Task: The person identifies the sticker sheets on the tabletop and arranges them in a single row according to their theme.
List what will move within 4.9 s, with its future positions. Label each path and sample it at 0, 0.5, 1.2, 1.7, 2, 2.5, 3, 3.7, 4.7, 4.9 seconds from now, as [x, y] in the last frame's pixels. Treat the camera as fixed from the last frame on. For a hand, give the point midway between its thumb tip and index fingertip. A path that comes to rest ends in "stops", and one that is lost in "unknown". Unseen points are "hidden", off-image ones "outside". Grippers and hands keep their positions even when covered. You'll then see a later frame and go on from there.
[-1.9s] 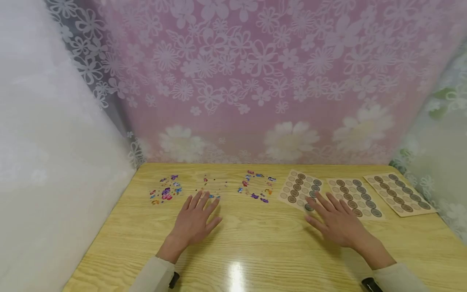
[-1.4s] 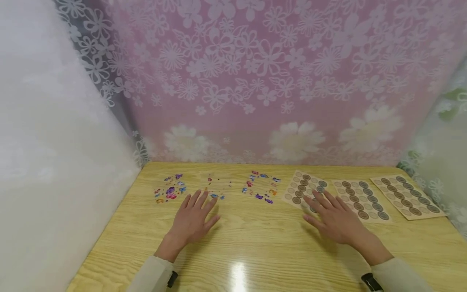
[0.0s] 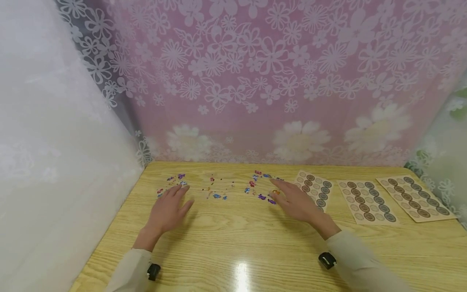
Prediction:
left hand: [196, 194] [180, 190] [162, 185] [152, 183] [150, 182] [155, 180] [158, 179] [161, 179] [164, 181] [165, 182]
right hand: [275, 186] [256, 179] [235, 174] [222, 169] [216, 168] [204, 169] [193, 171] [187, 171] [182, 175] [182, 176]

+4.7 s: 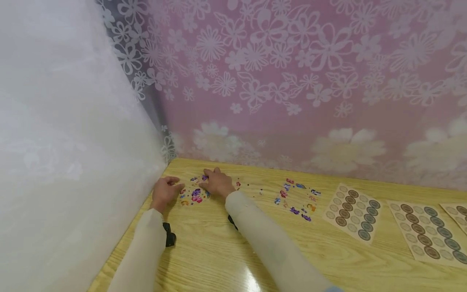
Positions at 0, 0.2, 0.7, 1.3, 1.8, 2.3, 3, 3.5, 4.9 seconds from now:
clear sheet full of colorful pony stickers: [196, 191] [196, 190] [196, 192] [196, 192] [195, 194] [193, 197] [194, 196] [193, 196] [206, 225]
left hand: [187, 182] [188, 183] [188, 184] [188, 185] [190, 185] [190, 186] [187, 182] [187, 179] [202, 200]
right hand: [206, 177] [206, 178] [206, 179] [207, 180] [208, 183] [210, 184] [210, 182] [210, 179] [227, 208]

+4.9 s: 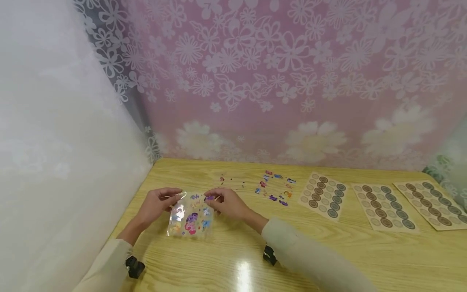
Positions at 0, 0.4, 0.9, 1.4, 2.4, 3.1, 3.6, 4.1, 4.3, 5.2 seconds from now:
clear sheet full of colorful pony stickers: [191, 216] [191, 230] [189, 236] stops
left hand: [186, 194] [190, 208] [189, 214] [190, 215] [189, 217] [188, 218] [189, 219] [188, 220] [187, 220] [191, 215]
right hand: [210, 199] [214, 214] [212, 221] [211, 223] [213, 226] [215, 225] [216, 225] [217, 225] [218, 225] [217, 219]

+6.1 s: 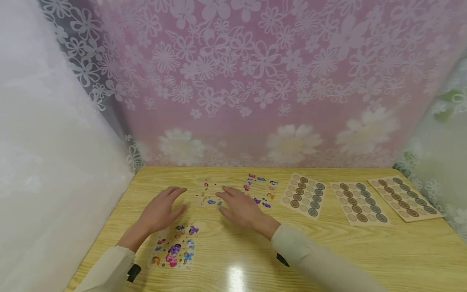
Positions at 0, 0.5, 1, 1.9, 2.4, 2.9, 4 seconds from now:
left hand: [192, 197] [198, 186] [202, 180] [203, 177] [204, 180] [205, 182] [208, 182]
right hand: [222, 201] [228, 188] [229, 180] [227, 179] [227, 180] stops

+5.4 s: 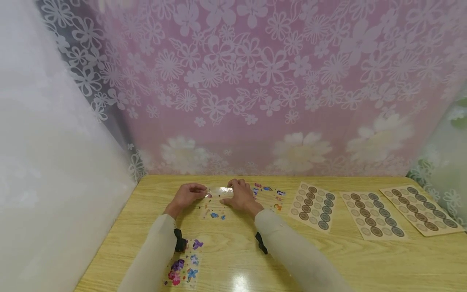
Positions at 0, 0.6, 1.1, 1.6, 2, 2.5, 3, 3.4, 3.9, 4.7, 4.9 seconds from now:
clear sheet with a few small stickers: [217, 204] [216, 203] [216, 203] [217, 205] [220, 213] [224, 235] [225, 254] [226, 259] stops
left hand: [212, 191] [211, 192] [210, 191] [209, 193] [211, 199] [215, 216] [217, 234] [218, 239] [219, 245] stops
right hand: [229, 192] [232, 188] [232, 192] [232, 192] [236, 200] [239, 221] [242, 237] [245, 244] [245, 248] stops

